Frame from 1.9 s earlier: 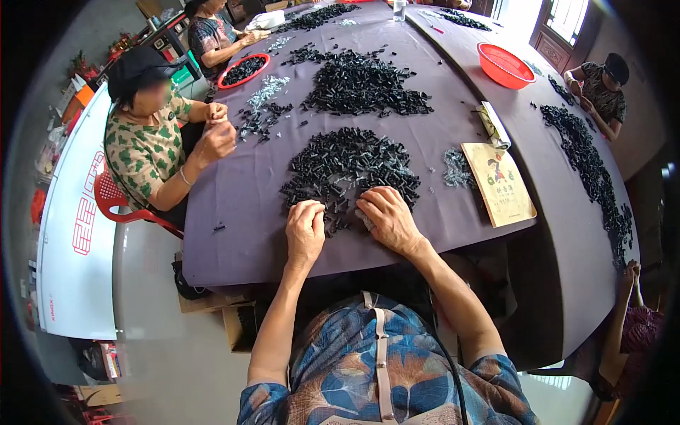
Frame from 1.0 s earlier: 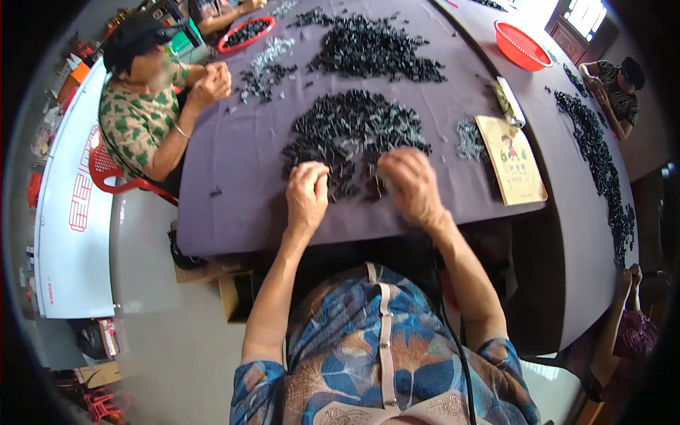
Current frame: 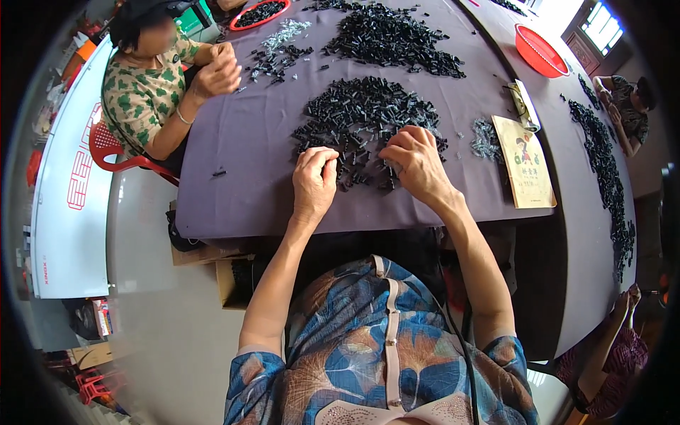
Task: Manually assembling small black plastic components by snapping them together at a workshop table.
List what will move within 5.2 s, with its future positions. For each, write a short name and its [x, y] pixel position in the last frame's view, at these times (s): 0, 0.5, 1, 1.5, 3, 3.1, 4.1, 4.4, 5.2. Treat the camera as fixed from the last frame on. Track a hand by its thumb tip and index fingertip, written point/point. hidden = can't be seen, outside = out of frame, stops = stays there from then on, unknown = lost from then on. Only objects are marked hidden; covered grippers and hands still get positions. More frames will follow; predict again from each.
right hand: [396, 161]/[384, 154] [397, 163]/[388, 151] [401, 188]/[393, 171] [392, 181]/[381, 166] [473, 164]/[464, 147] [466, 164]/[460, 151] [460, 166]/[456, 154] [462, 166]/[458, 153] [456, 165]/[452, 147]

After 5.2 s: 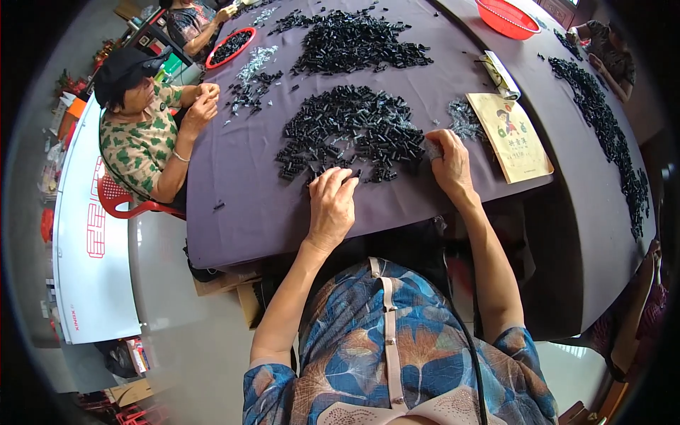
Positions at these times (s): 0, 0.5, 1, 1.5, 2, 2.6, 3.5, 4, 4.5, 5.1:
left hand: [350, 192]/[355, 180] [330, 190]/[329, 182] [334, 176]/[335, 169] [356, 172]/[356, 162] [324, 160]/[323, 154] [311, 169]/[314, 163] stops

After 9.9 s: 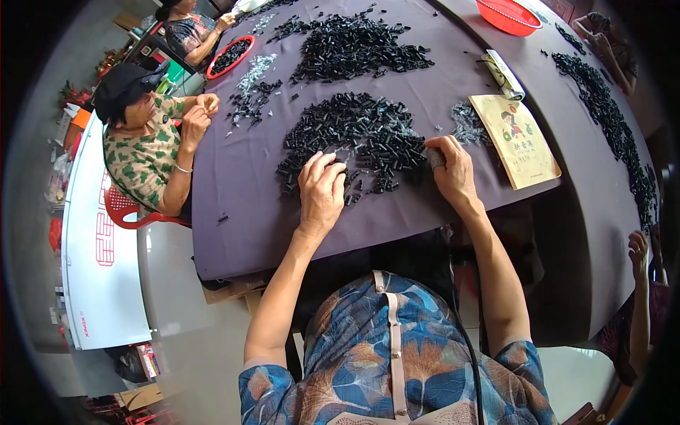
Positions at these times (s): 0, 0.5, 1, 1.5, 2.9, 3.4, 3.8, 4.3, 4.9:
left hand: [342, 175]/[343, 166] [359, 165]/[359, 164] [369, 171]/[366, 168] [344, 176]/[344, 174] [331, 183]/[332, 179] [330, 184]/[331, 179] [331, 185]/[332, 181] [330, 184]/[332, 179] [394, 164]/[395, 157]

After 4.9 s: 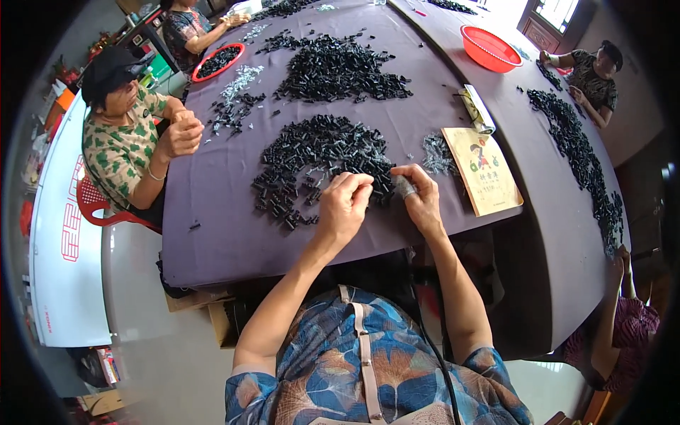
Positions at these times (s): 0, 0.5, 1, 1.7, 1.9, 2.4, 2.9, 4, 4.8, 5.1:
left hand: [367, 186]/[368, 179] [371, 185]/[372, 182] [369, 181]/[373, 188] [298, 179]/[298, 177] [300, 183]/[300, 179] [307, 191]/[303, 188] [306, 192]/[305, 188] [290, 181]/[289, 179] [300, 185]/[297, 185] [294, 185]/[292, 184]
right hand: [397, 182]/[393, 172] [388, 196]/[378, 178] [379, 195]/[376, 182] [404, 172]/[400, 168] [402, 175]/[400, 168] [401, 179]/[398, 168] stops

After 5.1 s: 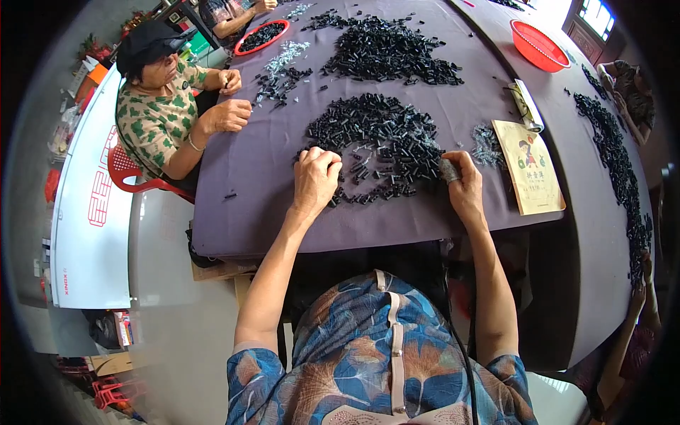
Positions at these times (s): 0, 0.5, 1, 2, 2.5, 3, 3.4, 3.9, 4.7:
small black plastic component: hidden hidden hidden hidden hidden hidden hidden [385, 175] [372, 167]
left hand: [339, 162]/[337, 160] [350, 155]/[350, 154] [359, 174]/[356, 172] [379, 175]/[374, 167] [370, 174]/[369, 174] [374, 183]/[372, 181] [383, 182]/[382, 175] [383, 178]/[386, 168] [370, 173]/[369, 162]

